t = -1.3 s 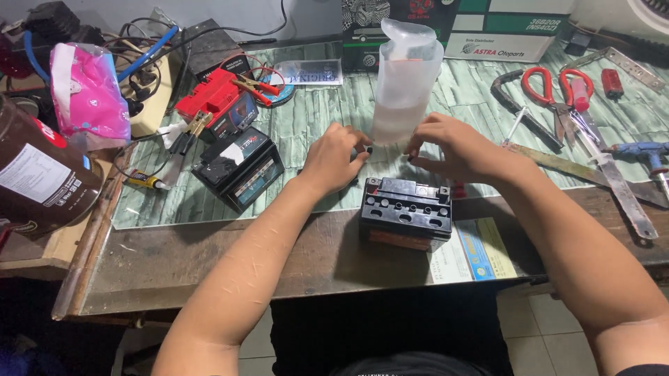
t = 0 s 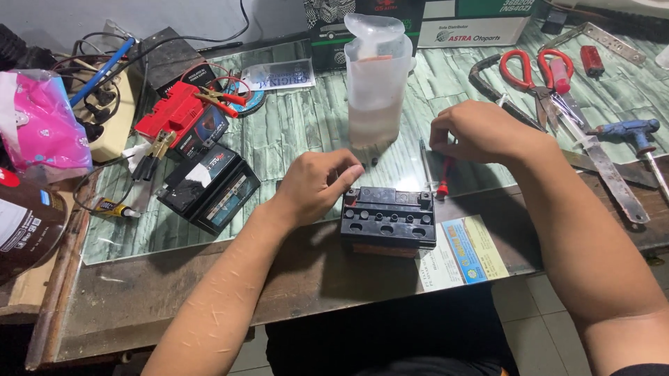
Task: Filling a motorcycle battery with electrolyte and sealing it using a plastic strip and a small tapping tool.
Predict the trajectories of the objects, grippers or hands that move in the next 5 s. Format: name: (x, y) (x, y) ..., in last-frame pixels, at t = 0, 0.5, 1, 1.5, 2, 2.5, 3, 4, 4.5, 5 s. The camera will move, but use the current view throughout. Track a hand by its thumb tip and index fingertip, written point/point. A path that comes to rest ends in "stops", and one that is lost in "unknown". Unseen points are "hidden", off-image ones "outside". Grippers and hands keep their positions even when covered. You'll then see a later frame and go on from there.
left hand: (360, 163)/(358, 173) (359, 189)/(345, 186) (344, 224)/(348, 219) (341, 216)/(355, 214) (355, 220)/(341, 204) (356, 149)/(348, 150) (353, 153)/(351, 150) (347, 157)/(348, 148) (353, 175)/(358, 148) (347, 209)/(357, 211)
right hand: (440, 148)/(443, 146) (428, 149)/(431, 135) (396, 152)/(400, 139) (435, 224)/(414, 225) (429, 225)/(432, 221) (424, 225)/(432, 221) (425, 226)/(440, 220) (445, 124)/(440, 115) (396, 159)/(399, 154) (399, 159)/(407, 144)

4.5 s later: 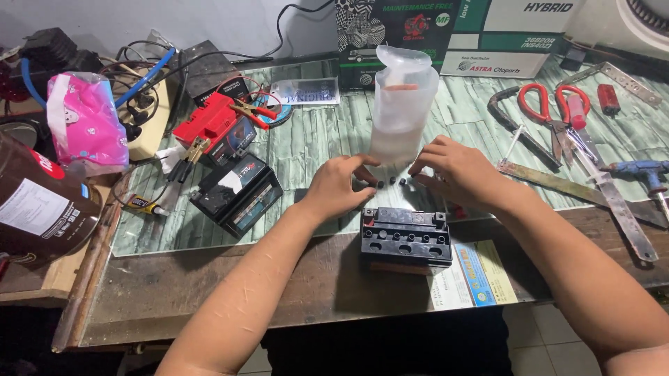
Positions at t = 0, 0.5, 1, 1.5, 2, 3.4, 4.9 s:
left hand: (372, 191)/(379, 167) (371, 226)/(381, 229) (375, 232)/(385, 234) (375, 243)/(382, 238) (355, 190)/(356, 187) (320, 194)/(321, 158) (459, 175)/(472, 152)
right hand: (415, 180)/(418, 176) (418, 180)/(426, 166) (423, 174)/(428, 161) (432, 165)/(438, 148) (434, 162)/(441, 147) (445, 191)/(442, 192) (445, 205)/(453, 191)

